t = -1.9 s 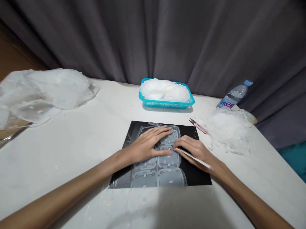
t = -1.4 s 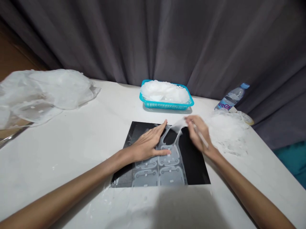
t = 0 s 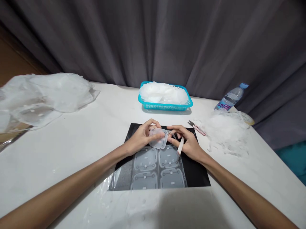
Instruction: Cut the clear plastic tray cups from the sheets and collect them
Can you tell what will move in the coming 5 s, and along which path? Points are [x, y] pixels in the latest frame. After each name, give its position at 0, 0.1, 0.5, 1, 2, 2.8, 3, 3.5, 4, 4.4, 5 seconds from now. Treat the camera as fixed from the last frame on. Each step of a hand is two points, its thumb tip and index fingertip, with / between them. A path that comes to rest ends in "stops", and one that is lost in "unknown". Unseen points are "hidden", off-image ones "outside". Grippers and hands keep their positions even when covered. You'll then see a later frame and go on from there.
white flat cutting tool: [181, 146] [179, 147] [181, 134] [181, 155] [177, 159] [181, 162] [181, 160] [181, 160] [179, 152] [175, 148] [171, 147]
clear plastic sheet of molded cups: [158, 168] [158, 168] [161, 166] [161, 162] stops
clear plastic tray cup: [159, 138] [159, 139] [156, 142] [159, 142] [168, 144] [167, 148] [168, 149] [168, 150] [166, 148] [150, 79] hidden
left hand: [165, 135]/[160, 128] [166, 136]/[160, 129] [165, 141]/[160, 134] [165, 141]/[161, 138] [163, 141]/[164, 140] [164, 141]/[161, 143] [163, 145]/[161, 146] [164, 145]/[163, 140] [164, 143]/[160, 139] [151, 70]/[144, 71] [161, 86]/[160, 81]
right hand: [168, 139]/[167, 129] [168, 140]/[166, 131] [181, 128]/[179, 121] [170, 143]/[169, 139] [176, 140]/[173, 137] [174, 141]/[171, 142] [174, 140]/[171, 143] [173, 140]/[170, 142] [174, 135]/[170, 134] [173, 131]/[169, 133] [170, 131]/[168, 136]

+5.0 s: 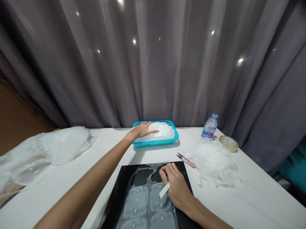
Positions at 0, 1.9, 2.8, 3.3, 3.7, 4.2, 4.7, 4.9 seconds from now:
white flat cutting tool: [164, 190] hidden [170, 132] [173, 188] [183, 176] [184, 181] [185, 190] [184, 190]
clear plastic sheet of molded cups: [149, 210] [149, 210] [149, 210] [148, 211] [151, 203] [150, 224] stops
left hand: [153, 126]/[153, 121] [154, 125]/[154, 121] [149, 125]/[148, 122] [159, 194]/[163, 171] [159, 195]/[161, 162] [157, 192]/[159, 166] [165, 200]/[167, 176] [165, 199]/[167, 175]

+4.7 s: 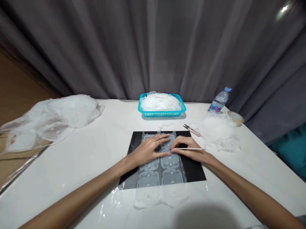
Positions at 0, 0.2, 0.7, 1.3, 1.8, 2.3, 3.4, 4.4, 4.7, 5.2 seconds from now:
white flat cutting tool: [188, 149] [187, 149] [189, 154] [186, 157] [185, 158] [189, 139] [184, 153] [178, 157] [183, 159] [190, 149]
clear plastic tray cup: [168, 143] [168, 143] [168, 143] [168, 143] [168, 143] [173, 134] [164, 132] [165, 140] stops
left hand: [171, 156]/[172, 140] [171, 156]/[172, 140] [171, 156]/[171, 141] [170, 156]/[171, 137] [170, 156]/[171, 136] [171, 156]/[169, 131] [170, 138]/[164, 137] [171, 139]/[169, 141] [168, 135]/[165, 138] [167, 134]/[164, 135]
right hand: [173, 150]/[173, 151] [172, 151]/[173, 152] [174, 151]/[173, 152] [171, 152]/[166, 148] [172, 152]/[167, 148] [181, 130]/[177, 130] [173, 141]/[169, 137] [173, 141]/[172, 145] [175, 141]/[173, 145] [178, 139]/[177, 138]

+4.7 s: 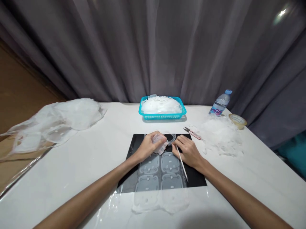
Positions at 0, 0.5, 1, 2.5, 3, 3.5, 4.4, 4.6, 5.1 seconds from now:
white flat cutting tool: [182, 163] [189, 152] [187, 152] [195, 145] [206, 175] [208, 183] [237, 129] [235, 127] [183, 162]
clear plastic sheet of molded cups: [160, 174] [160, 174] [161, 174] [170, 172] [170, 171] [170, 171] [169, 169] [169, 171] [169, 175]
clear plastic tray cup: [160, 143] [161, 144] [163, 147] [167, 157] [174, 154] [179, 157] [221, 118] [226, 117] hidden
left hand: [167, 138]/[165, 141] [166, 137]/[163, 138] [170, 148]/[166, 142] [174, 159]/[171, 154] [174, 153]/[174, 151] [175, 159]/[179, 156] [165, 160]/[168, 139] [164, 161]/[165, 140] [163, 164]/[159, 150]
right hand: [174, 145]/[173, 149] [177, 142]/[176, 142] [173, 145]/[170, 144] [184, 139]/[183, 133] [181, 154]/[180, 154] [184, 156]/[183, 156] [225, 116]/[225, 118] [230, 118]/[230, 120] [167, 157]/[165, 154]

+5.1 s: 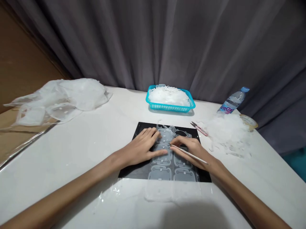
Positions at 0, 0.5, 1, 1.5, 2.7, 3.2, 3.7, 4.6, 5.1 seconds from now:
white flat cutting tool: [189, 154] [184, 150] [182, 153] [181, 155] [174, 148] [179, 140] [180, 130] [180, 160] [178, 167]
clear plastic sheet of molded cups: [173, 165] [173, 167] [173, 167] [173, 167] [172, 162] [173, 161] [175, 155] [172, 158] [172, 158]
clear plastic tray cup: [165, 135] [165, 135] [165, 135] [165, 135] [161, 129] [159, 131] [149, 153] [163, 144] [165, 144]
left hand: [167, 153]/[163, 139] [166, 153]/[168, 137] [166, 153]/[168, 137] [166, 153]/[168, 133] [166, 132]/[166, 129] [167, 135]/[164, 135] [150, 164]/[155, 152] [162, 138]/[162, 140] [162, 143]/[163, 144]
right hand: [173, 147]/[171, 144] [169, 147]/[167, 148] [168, 148]/[166, 148] [166, 150]/[162, 146] [168, 136]/[169, 135] [167, 138]/[169, 133] [180, 124]/[177, 121] [168, 139]/[166, 140] [169, 143]/[164, 144]

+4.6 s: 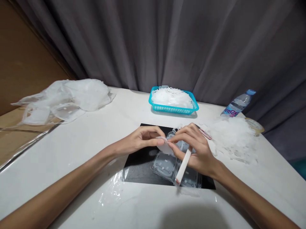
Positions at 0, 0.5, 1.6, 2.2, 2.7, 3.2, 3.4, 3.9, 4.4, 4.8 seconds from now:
white flat cutting tool: [184, 165] [182, 173] [191, 99] [191, 157] [188, 160] [188, 168] [190, 173] [200, 140] [179, 164] [183, 162]
clear plastic sheet of molded cups: [176, 163] [176, 163] [176, 154] [176, 157] [176, 157] [176, 157] [176, 157] [176, 156] stops
clear plastic tray cup: [169, 142] [169, 142] [169, 142] [169, 142] [169, 142] [169, 142] [169, 142] [174, 132] [167, 136] [166, 139]
left hand: [165, 141]/[165, 143] [166, 146]/[166, 146] [167, 157]/[166, 146] [167, 159]/[172, 142] [167, 158]/[172, 142] [167, 159]/[173, 142] [167, 158]/[173, 139] [173, 150]/[172, 122] [173, 139]/[170, 137] [173, 144]/[164, 139]
right hand: [172, 142]/[170, 143] [173, 147]/[167, 147] [189, 90]/[186, 97] [175, 154]/[173, 154] [174, 156]/[170, 157] [172, 157]/[169, 156] [171, 157]/[164, 151] [184, 132]/[178, 129] [173, 146]/[175, 150] [170, 151]/[171, 153]

